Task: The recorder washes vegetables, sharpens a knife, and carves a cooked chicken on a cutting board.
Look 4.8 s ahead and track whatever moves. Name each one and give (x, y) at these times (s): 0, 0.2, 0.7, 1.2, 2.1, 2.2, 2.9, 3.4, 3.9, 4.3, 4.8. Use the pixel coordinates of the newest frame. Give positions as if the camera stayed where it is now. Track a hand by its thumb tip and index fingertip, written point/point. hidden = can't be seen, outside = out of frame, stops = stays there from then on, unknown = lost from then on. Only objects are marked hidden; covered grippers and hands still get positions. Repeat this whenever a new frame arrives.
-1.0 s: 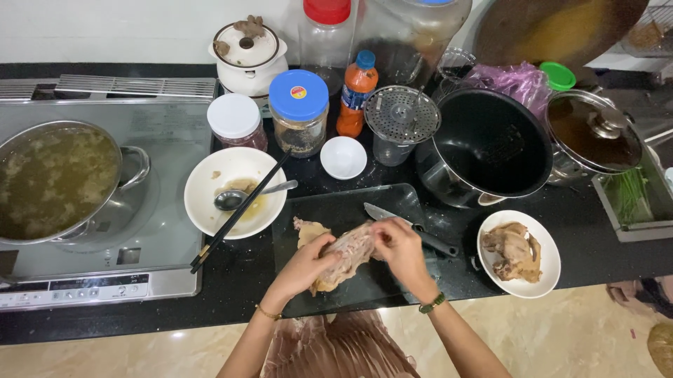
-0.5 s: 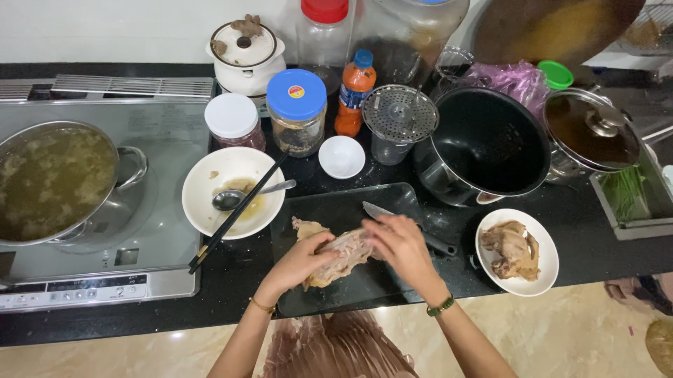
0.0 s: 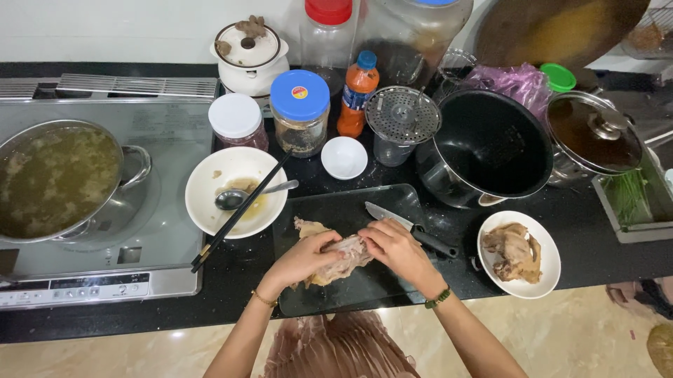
cooked chicken carcass: (343, 257) (345, 259) (346, 248) (348, 245) (339, 230) (335, 227) (350, 223) (342, 219) (325, 212) (327, 209) (354, 219)
left hand: (344, 256)/(341, 250) (341, 257)/(340, 251) (338, 250)/(337, 248) (342, 248)/(340, 242) (329, 235)/(328, 232) (326, 231)/(327, 230) (334, 226)/(340, 225) (324, 222)/(328, 218) (312, 214)/(318, 213) (316, 214)/(321, 213) (343, 231)/(349, 223)
right hand: (366, 243)/(363, 231) (372, 240)/(370, 230) (384, 234)/(384, 226) (377, 233)/(380, 227) (397, 232)/(396, 231) (399, 233)/(398, 231) (376, 239)/(372, 221) (378, 236)/(374, 229) (388, 244)/(387, 238) (395, 246)/(397, 232) (367, 235)/(372, 215)

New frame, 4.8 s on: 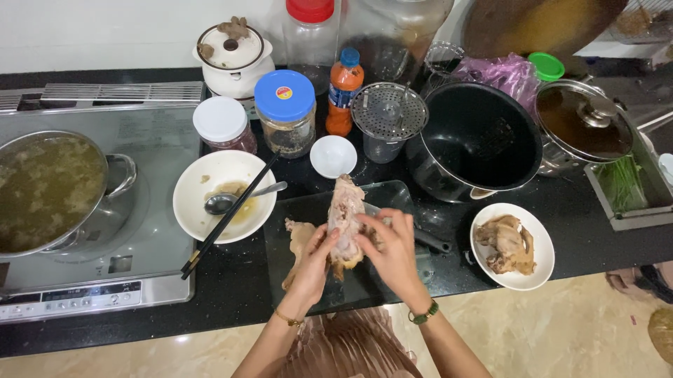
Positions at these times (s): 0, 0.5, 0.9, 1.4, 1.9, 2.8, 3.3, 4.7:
left hand: (335, 233)/(341, 225) (340, 236)/(345, 227) (333, 231)/(338, 222) (330, 231)/(334, 222) (342, 239)/(344, 230) (345, 241)/(348, 232) stops
right hand: (358, 236)/(362, 216) (348, 236)/(353, 224) (351, 250)/(354, 242) (374, 236)/(375, 228) (354, 240)/(362, 229) (370, 232)/(375, 227) (364, 236)/(369, 228) (363, 234)/(367, 226)

